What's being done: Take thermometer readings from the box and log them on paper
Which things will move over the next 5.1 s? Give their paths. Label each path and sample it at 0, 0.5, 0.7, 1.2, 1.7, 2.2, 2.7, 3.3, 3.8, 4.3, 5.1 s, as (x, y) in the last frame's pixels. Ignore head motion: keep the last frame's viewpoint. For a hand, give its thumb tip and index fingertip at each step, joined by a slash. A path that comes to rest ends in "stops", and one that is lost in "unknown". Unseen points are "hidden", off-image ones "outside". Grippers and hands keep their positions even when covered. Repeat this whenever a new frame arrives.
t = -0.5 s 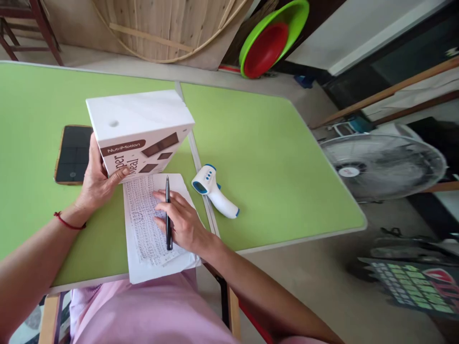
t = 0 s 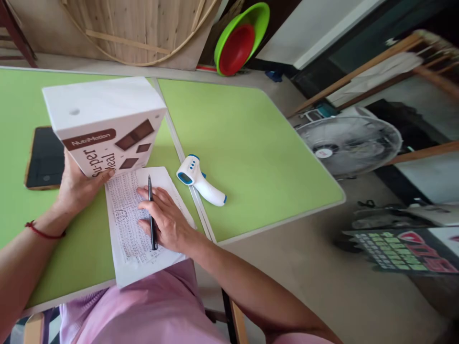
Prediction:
black pen: (152, 213) (159, 211) (160, 211) (167, 210) (186, 241) (188, 177) (179, 184) (178, 186) stops
handwritten paper sheets: (142, 227) (149, 220) (151, 222) (152, 224) (153, 246) (153, 246) (147, 247) stops
right hand: (140, 219)/(138, 210) (150, 222)/(143, 214) (152, 224)/(145, 216) (154, 226)/(150, 213) (171, 248)/(150, 224) (148, 176)/(149, 177) (147, 184)/(148, 182) (143, 184)/(147, 190) (140, 186)/(145, 191) stops

